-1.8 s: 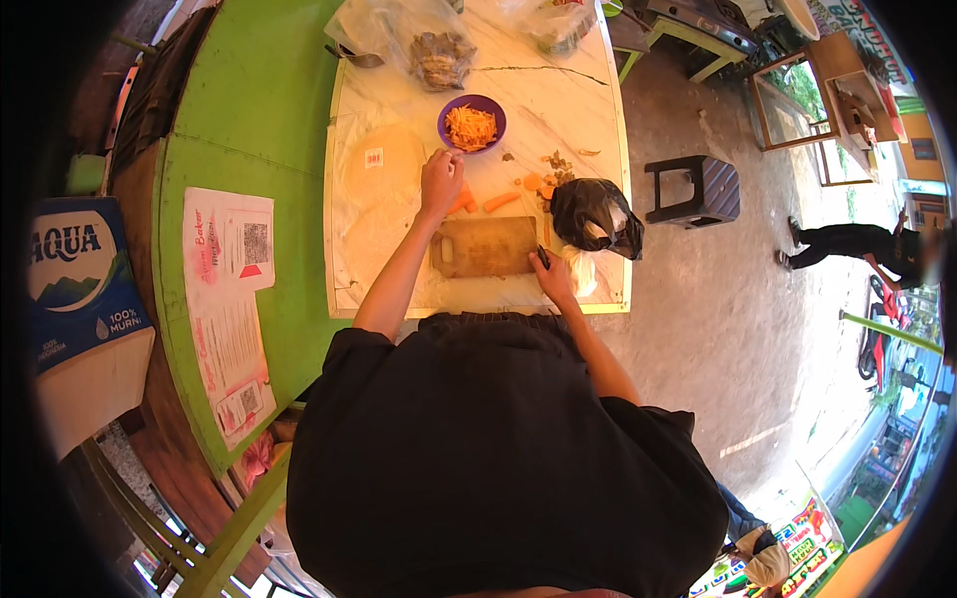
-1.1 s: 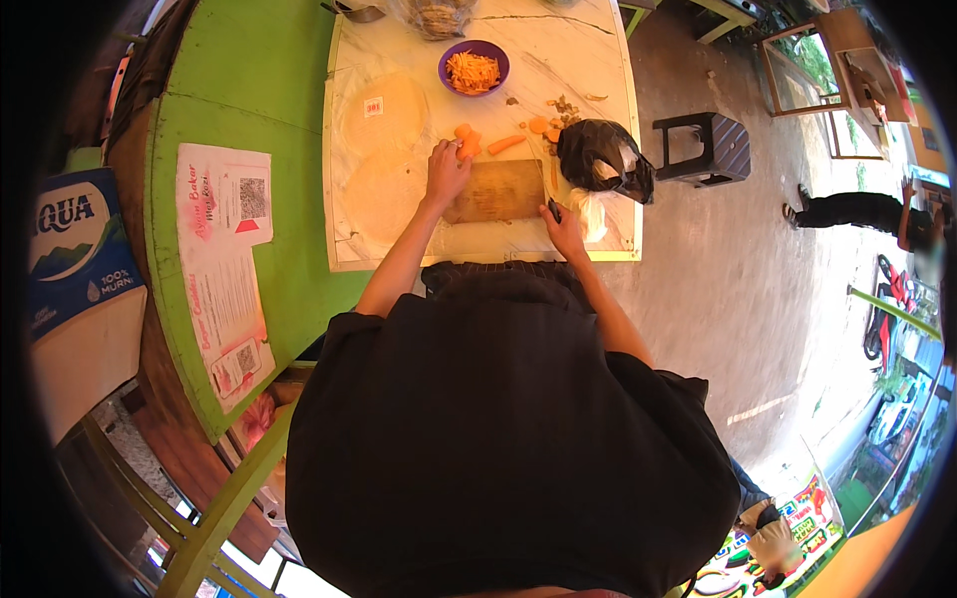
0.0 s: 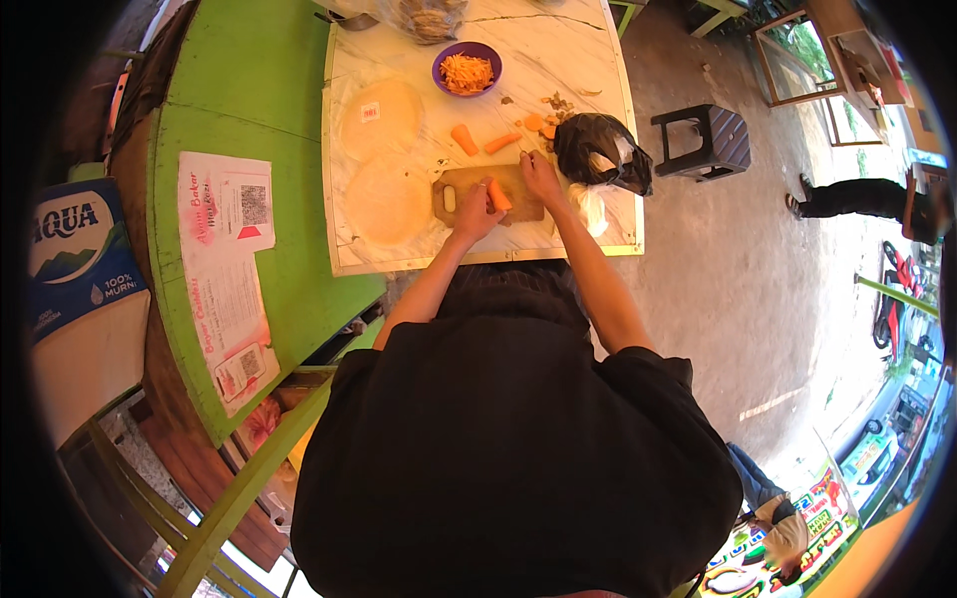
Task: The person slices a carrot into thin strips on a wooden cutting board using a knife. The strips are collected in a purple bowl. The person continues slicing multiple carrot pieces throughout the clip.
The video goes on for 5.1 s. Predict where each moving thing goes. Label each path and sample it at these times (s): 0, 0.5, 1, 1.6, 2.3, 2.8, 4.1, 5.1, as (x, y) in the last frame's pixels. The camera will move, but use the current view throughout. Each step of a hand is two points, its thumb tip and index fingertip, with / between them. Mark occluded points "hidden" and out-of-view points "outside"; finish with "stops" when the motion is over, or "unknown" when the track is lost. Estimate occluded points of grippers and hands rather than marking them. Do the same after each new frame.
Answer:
black-handled kitchen knife: hidden hidden (537, 175) (537, 136) (536, 181) (535, 214) (513, 213) (518, 215)
right hand: (522, 153)/(525, 160) (539, 138)/(535, 151) (536, 175)/(534, 187) (537, 155)/(544, 157) (541, 129)/(538, 134) (534, 215)/(539, 213) (518, 231)/(529, 233) (521, 227)/(532, 231)

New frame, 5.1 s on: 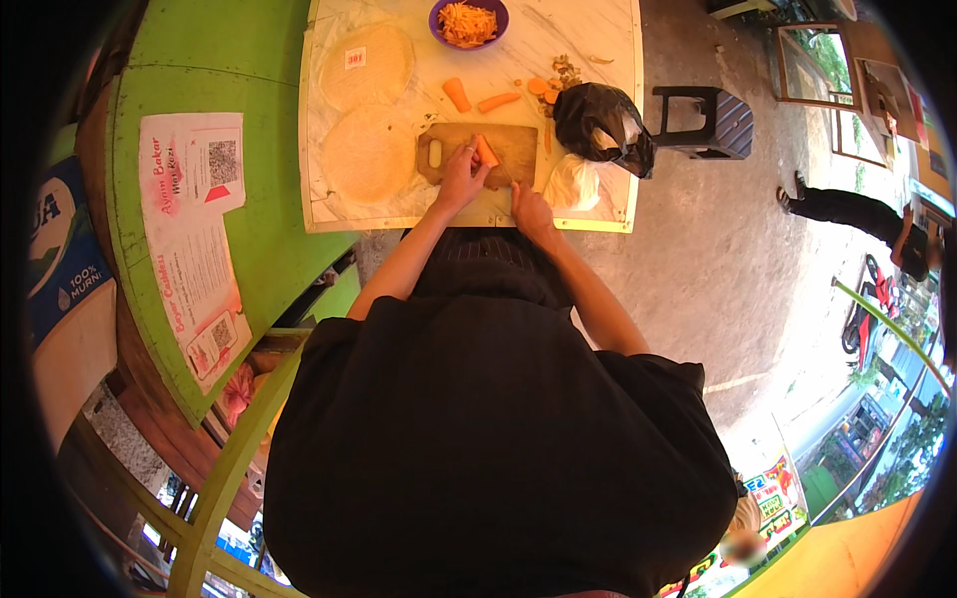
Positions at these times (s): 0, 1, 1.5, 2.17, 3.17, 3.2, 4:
right hand: (507, 188)/(518, 192) (522, 193)/(528, 194) (522, 188)/(527, 196) stops

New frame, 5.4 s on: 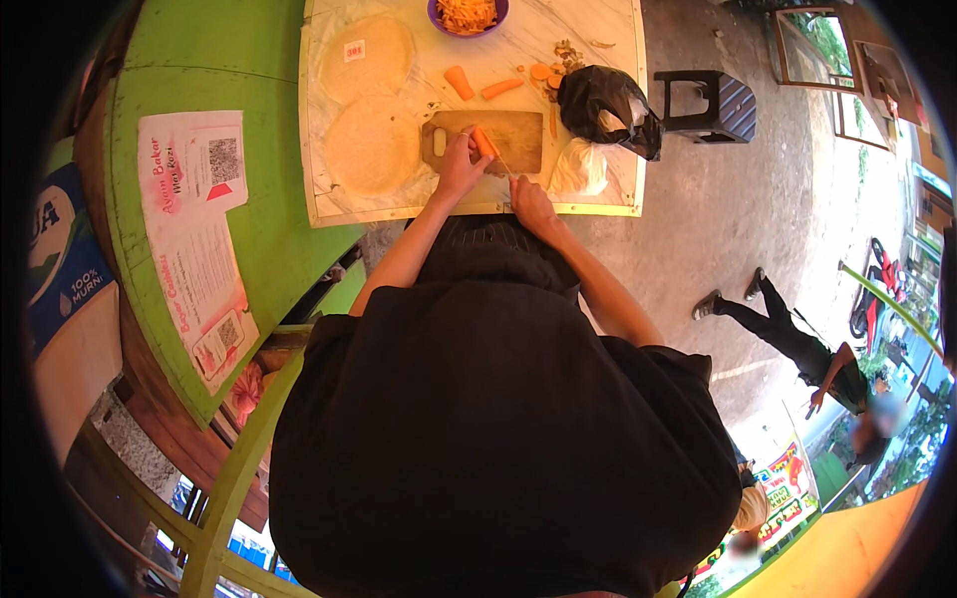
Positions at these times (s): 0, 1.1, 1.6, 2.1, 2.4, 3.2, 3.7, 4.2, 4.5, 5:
black-handled kitchen knife: (501, 166) (511, 171) (528, 157) (544, 140) (537, 151) (514, 156) (500, 162) (496, 160) (492, 153) (490, 154)
left hand: (491, 157)/(473, 126) (492, 156)/(474, 126) (492, 155)/(473, 123) (523, 135)/(542, 102) (495, 126)/(499, 89) (487, 156)/(473, 126) stops
right hand: (505, 184)/(519, 188) (521, 198)/(533, 207) (535, 172)/(544, 181) (547, 157)/(555, 161) (542, 168)/(548, 176) (523, 175)/(522, 157) (511, 183)/(505, 153) (504, 182)/(498, 153) stops

